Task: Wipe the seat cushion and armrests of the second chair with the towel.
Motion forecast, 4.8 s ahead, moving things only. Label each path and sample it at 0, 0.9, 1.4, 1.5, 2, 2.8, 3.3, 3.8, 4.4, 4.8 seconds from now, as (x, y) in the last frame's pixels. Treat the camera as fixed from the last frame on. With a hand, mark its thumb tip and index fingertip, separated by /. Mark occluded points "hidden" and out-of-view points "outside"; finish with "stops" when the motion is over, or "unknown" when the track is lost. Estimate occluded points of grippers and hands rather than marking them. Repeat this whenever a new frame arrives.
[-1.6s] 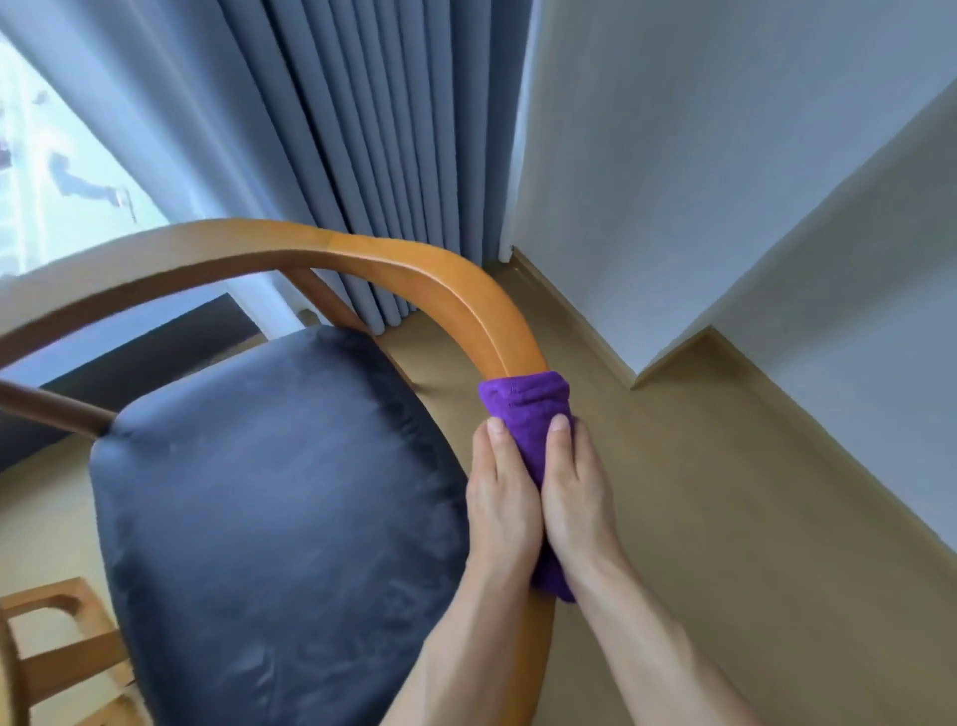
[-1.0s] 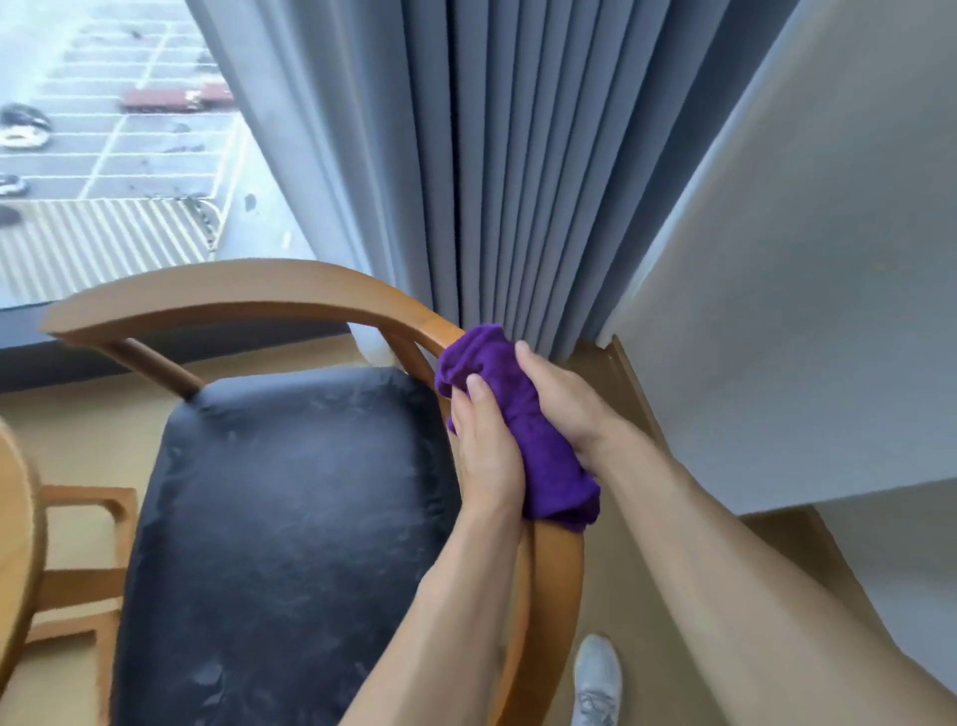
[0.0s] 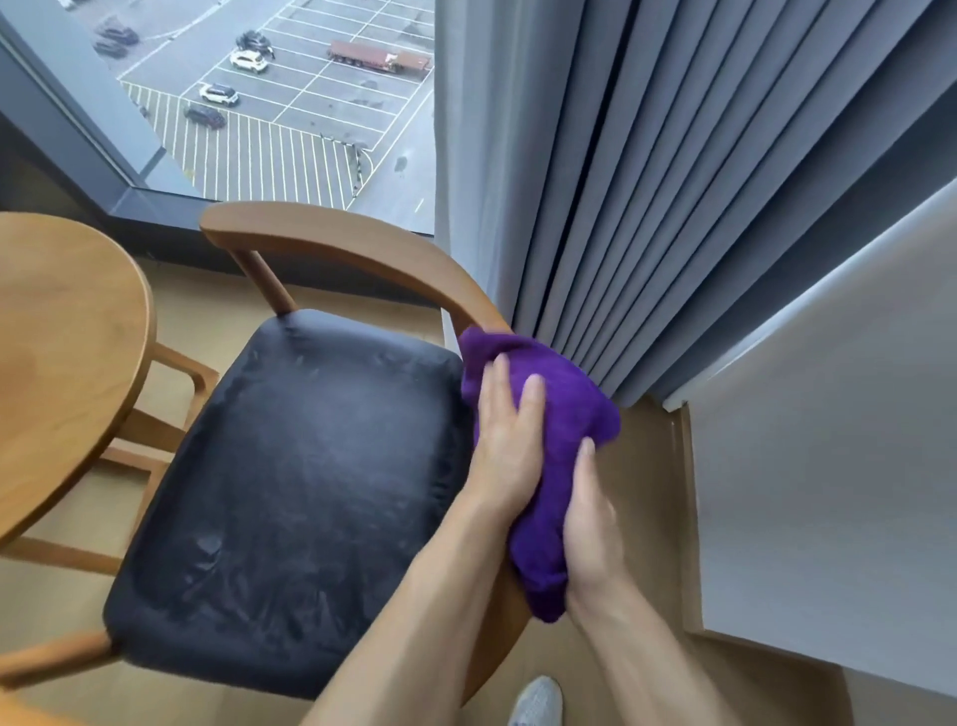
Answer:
purple towel: (553, 449) (542, 418) (487, 304) (465, 283) (415, 272) (327, 245) (326, 248) (386, 256) (516, 345) (542, 420)
left hand: (534, 378)/(508, 356) (516, 379)/(508, 385) (457, 282)/(433, 298) (418, 256)/(377, 269) (348, 243)/(317, 261) (238, 197)/(203, 190) (263, 185)/(255, 191) (311, 229)/(294, 257) (474, 299)/(441, 312) (511, 350)/(489, 361)
right hand: (579, 438)/(537, 428) (534, 320)/(501, 336) (458, 260)/(436, 259) (450, 263)/(436, 275) (379, 230)/(361, 235) (312, 202)/(326, 221) (313, 206)/(317, 232) (352, 214)/(362, 238) (510, 315)/(497, 343) (549, 361)/(513, 370)

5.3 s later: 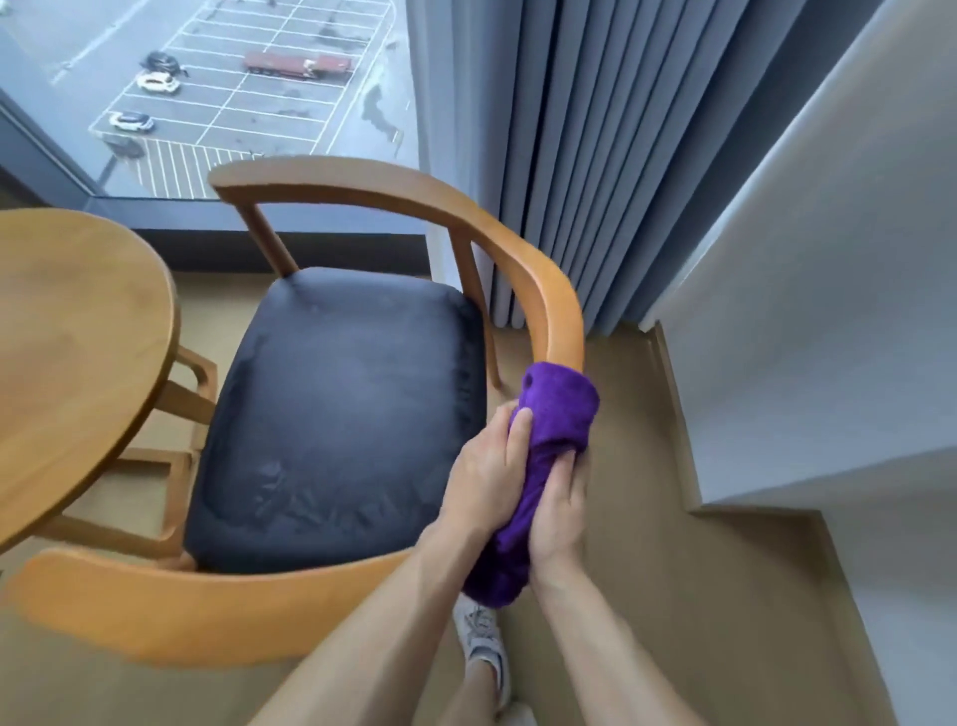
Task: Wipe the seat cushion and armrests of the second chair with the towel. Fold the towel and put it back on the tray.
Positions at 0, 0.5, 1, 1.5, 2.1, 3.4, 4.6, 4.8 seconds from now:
purple towel: (535, 472) (367, 590) (75, 483) outside hidden outside outside outside
left hand: (526, 411)/(534, 413) (353, 559)/(336, 555) (76, 427)/(74, 405) outside unknown
right hand: (569, 446)/(569, 422) (388, 603)/(436, 603) (82, 478)/(103, 479) outside unknown

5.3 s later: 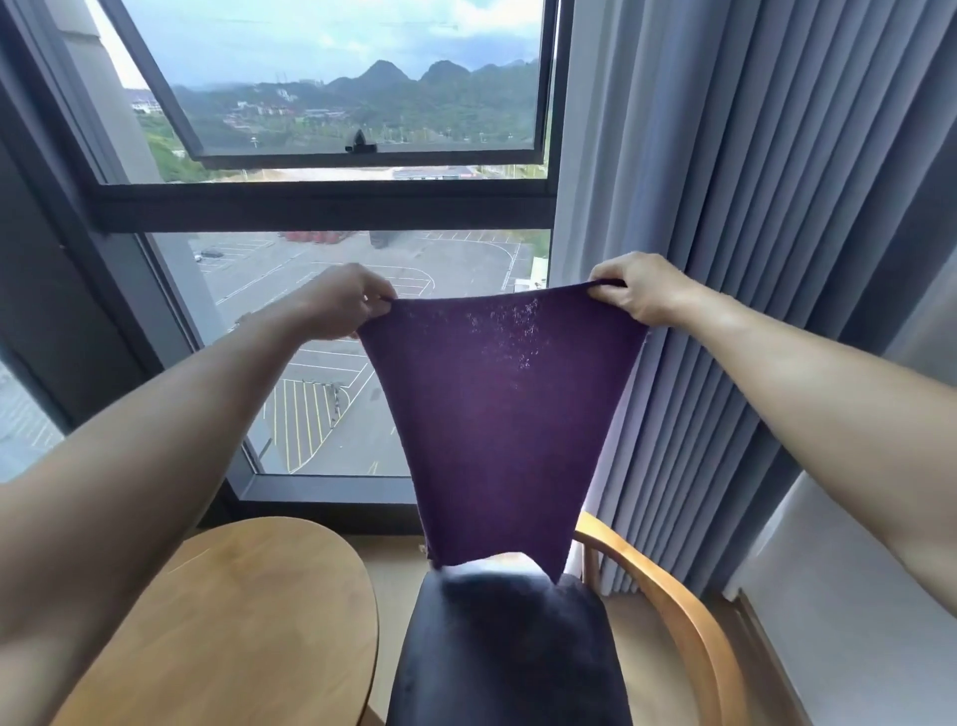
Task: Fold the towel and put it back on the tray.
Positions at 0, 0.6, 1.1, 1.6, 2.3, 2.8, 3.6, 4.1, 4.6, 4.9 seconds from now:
purple towel: (501, 419) (506, 643) outside (515, 697) (514, 665) (517, 671) (518, 716) (515, 588) (510, 568) (512, 568)
left hand: (377, 306)/(390, 316) (381, 587)/(387, 608) outside (412, 625)/(420, 644) (451, 627)/(447, 613) (456, 679)/(436, 651) outside (418, 539)/(426, 545) (417, 509)/(423, 512) (425, 530)/(429, 534)
right hand: (592, 290)/(593, 300) (611, 592)/(613, 614) outside (602, 642)/(606, 657) (585, 647)/(590, 638) (595, 712)/(605, 682) outside (629, 545)/(628, 545) (625, 507)/(621, 507) (629, 543)/(625, 543)

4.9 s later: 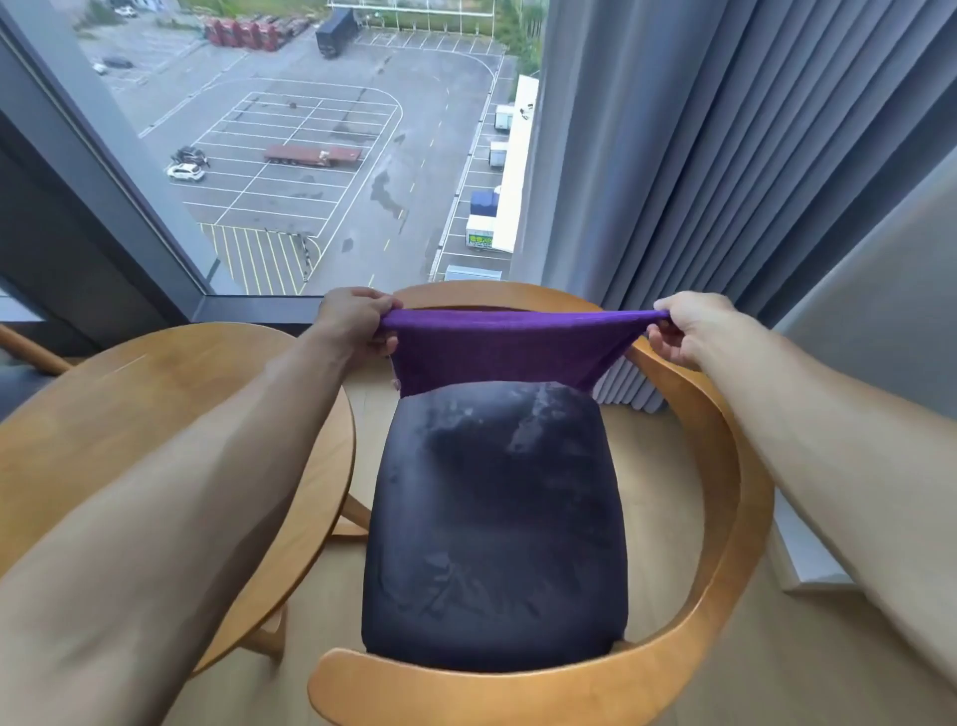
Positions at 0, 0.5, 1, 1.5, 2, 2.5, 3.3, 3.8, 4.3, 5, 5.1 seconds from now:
purple towel: (508, 347) (508, 499) (501, 461) (498, 462) (496, 460) (502, 461) (552, 460) (554, 466) (538, 443) (630, 226) (788, 160)
left hand: (395, 305)/(401, 307) (405, 536)/(409, 536) (418, 424)/(418, 433) (430, 453)/(424, 427) (430, 433)/(391, 433) (443, 461)/(415, 463) (593, 450)/(585, 442) (563, 434)/(527, 412) (527, 416)/(533, 412) (553, 112)/(562, 111) outside/(683, 9)
right hand: (655, 318)/(653, 316) (641, 538)/(640, 541) (595, 406)/(594, 414) (569, 454)/(566, 449) (570, 450)/(568, 447) (567, 479)/(571, 468) (613, 476)/(614, 482) (575, 480)/(581, 492) (574, 441)/(584, 451) (777, 143)/(757, 114) outside

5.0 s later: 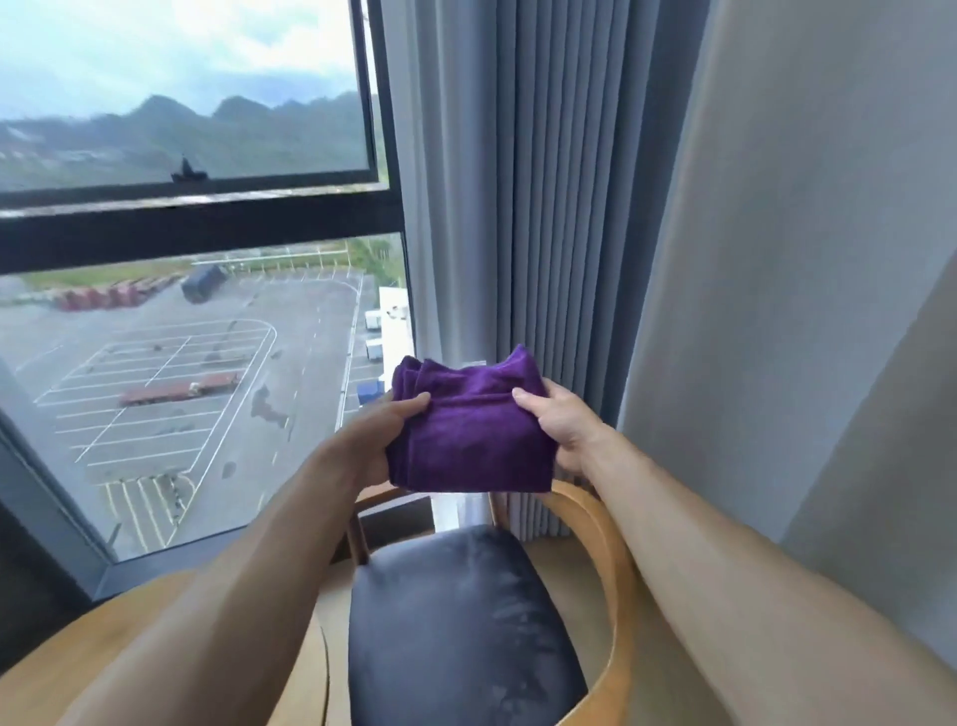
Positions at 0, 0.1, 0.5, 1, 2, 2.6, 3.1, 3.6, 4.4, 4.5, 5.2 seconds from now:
purple towel: (473, 430) (505, 408) (769, 397) hidden hidden hidden hidden hidden hidden hidden hidden
left hand: (432, 400)/(434, 395) (460, 379)/(463, 372) (694, 324)/(706, 322) unknown
right hand: (509, 393)/(502, 382) (549, 367)/(540, 355) (903, 347)/(870, 329) unknown

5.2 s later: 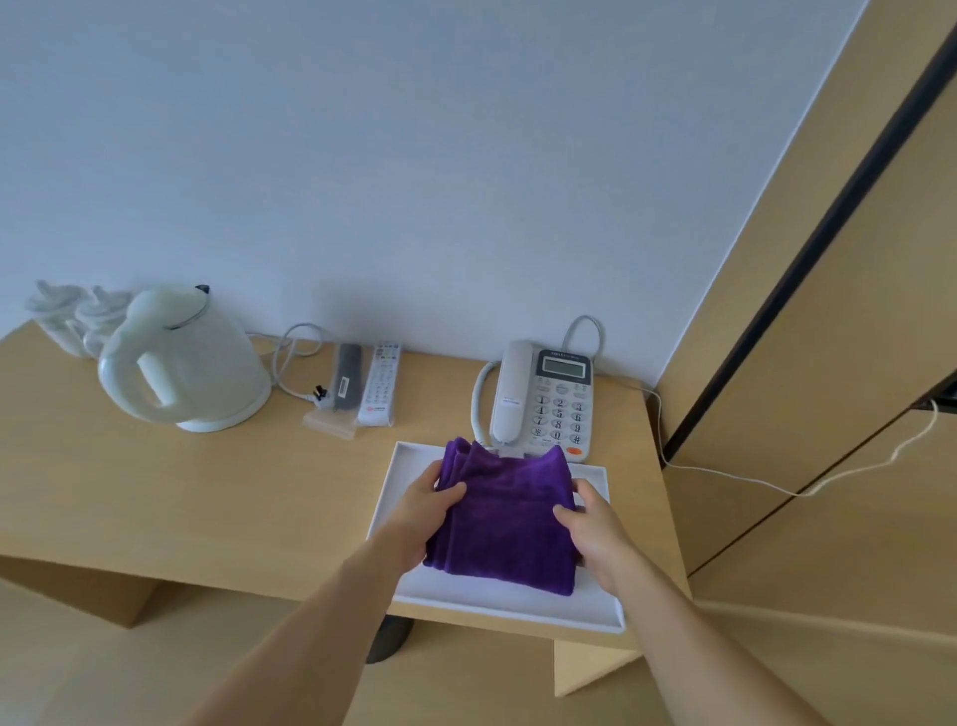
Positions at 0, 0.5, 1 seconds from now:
left hand: (465, 490)/(469, 469) (477, 508)/(456, 460) (478, 556)/(484, 476)
right hand: (556, 512)/(549, 491) (540, 521)/(550, 467) (519, 565)/(527, 483)

